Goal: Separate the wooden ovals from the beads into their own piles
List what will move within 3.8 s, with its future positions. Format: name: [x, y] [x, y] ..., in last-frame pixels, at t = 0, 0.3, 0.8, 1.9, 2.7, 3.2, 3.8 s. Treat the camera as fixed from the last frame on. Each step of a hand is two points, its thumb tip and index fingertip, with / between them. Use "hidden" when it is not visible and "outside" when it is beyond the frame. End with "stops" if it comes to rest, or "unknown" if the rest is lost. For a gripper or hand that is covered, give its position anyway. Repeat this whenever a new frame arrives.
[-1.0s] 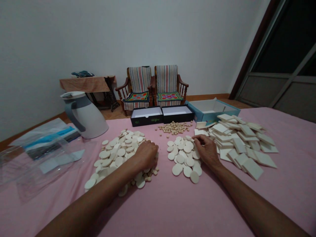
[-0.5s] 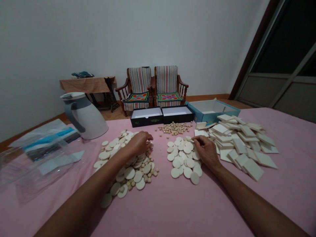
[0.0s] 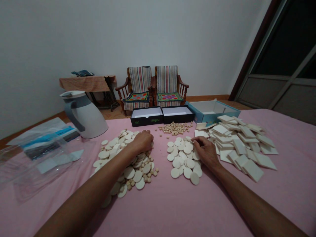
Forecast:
left hand: [149, 145]/[151, 144] [148, 144]/[151, 142] [147, 139]/[146, 138] [144, 162]/[146, 157] [137, 157]/[139, 155] stops
right hand: [195, 141]/[192, 142] [195, 141]/[192, 142] [195, 142]/[191, 142] [182, 152]/[178, 151] [169, 137]/[164, 136] [158, 145]/[154, 147] [152, 155]/[150, 155]

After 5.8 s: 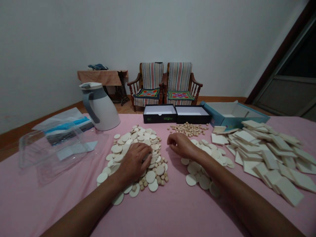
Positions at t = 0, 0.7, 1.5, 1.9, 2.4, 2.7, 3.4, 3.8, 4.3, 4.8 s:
pale wooden oval: hidden hidden [156, 147] [154, 143] [206, 145] hidden hidden hidden hidden hidden
small wooden bead: hidden hidden hidden hidden [172, 149] [172, 149] [172, 149] [172, 149] [175, 131] hidden
left hand: [150, 156]/[153, 153] [151, 155]/[153, 153] [147, 150]/[150, 148] [143, 140]/[144, 140] [144, 149]/[146, 149] [144, 150]/[146, 148] [150, 149]/[152, 147] [171, 153]/[172, 155] [174, 135]/[176, 133] [171, 158]/[170, 161]
right hand: [173, 146]/[169, 145] [173, 146]/[168, 144] [164, 145]/[158, 141] [156, 144]/[155, 144] [202, 145]/[199, 144] [216, 147]/[212, 147] [217, 152]/[213, 151] [214, 152]/[211, 151] stops

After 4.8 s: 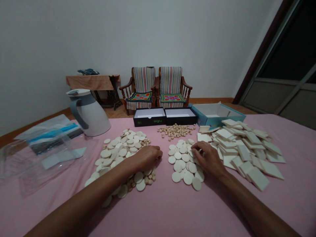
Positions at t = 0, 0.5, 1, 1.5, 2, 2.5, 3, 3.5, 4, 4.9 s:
left hand: [158, 159]/[158, 162] [150, 133]/[153, 131] [132, 127]/[131, 127] [132, 133]/[132, 133] [131, 131]/[128, 134] [147, 134]/[143, 134] [143, 136]/[142, 137] [141, 140]/[140, 140] [140, 151]/[145, 148] [156, 144]/[156, 144]

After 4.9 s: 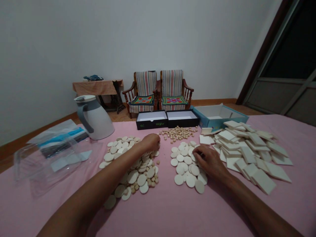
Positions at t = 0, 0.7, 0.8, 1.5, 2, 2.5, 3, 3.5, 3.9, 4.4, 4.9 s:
left hand: [158, 146]/[159, 146] [155, 148]/[156, 148] [154, 149]/[156, 147] [163, 142]/[164, 142] [137, 162]/[139, 161] [134, 164]/[137, 163] [132, 163]/[135, 163] [132, 164]/[135, 164] [133, 163]/[136, 163] [139, 159]/[143, 154] [142, 156]/[145, 153]
right hand: [196, 154]/[194, 156] [197, 154]/[194, 155] [197, 154]/[194, 155] [197, 154]/[195, 155] [184, 150]/[180, 150] [174, 138]/[172, 140] [157, 136]/[157, 137] [158, 140]/[154, 141] [156, 143]/[153, 143] [158, 144]/[153, 144] [164, 138]/[161, 137]

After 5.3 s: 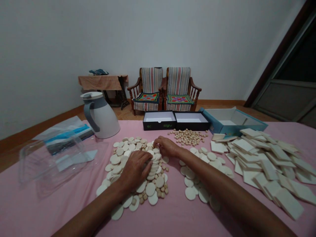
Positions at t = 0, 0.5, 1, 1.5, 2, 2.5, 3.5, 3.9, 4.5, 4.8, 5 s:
pale wooden oval: [165, 159] [165, 159] [165, 159] [165, 159] [168, 159] [199, 160] hidden hidden hidden hidden hidden
small wooden bead: [167, 169] [167, 169] [167, 169] [167, 169] [167, 169] [167, 169] [163, 167] [173, 145] hidden hidden hidden
pale wooden oval: hidden [157, 150] [157, 150] [192, 153] hidden hidden hidden hidden hidden hidden hidden
right hand: [160, 148]/[155, 147] [170, 142]/[166, 139] [162, 152]/[156, 148] [194, 157]/[188, 154] [171, 163]/[167, 159] [197, 163]/[190, 159] [166, 167]/[163, 166] [177, 151]/[172, 149] [164, 161]/[162, 159] [176, 147]/[173, 147] [171, 145]/[166, 143]

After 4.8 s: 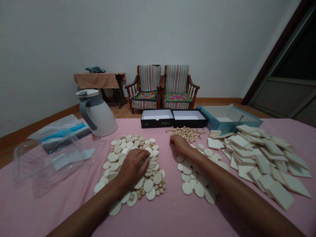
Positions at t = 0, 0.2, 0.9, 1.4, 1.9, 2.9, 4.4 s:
right hand: [174, 144]/[170, 144] [168, 142]/[164, 140] [186, 148]/[187, 154] [164, 150]/[162, 151] [169, 144]/[165, 142] [159, 157]/[153, 152] [179, 136]/[178, 135]

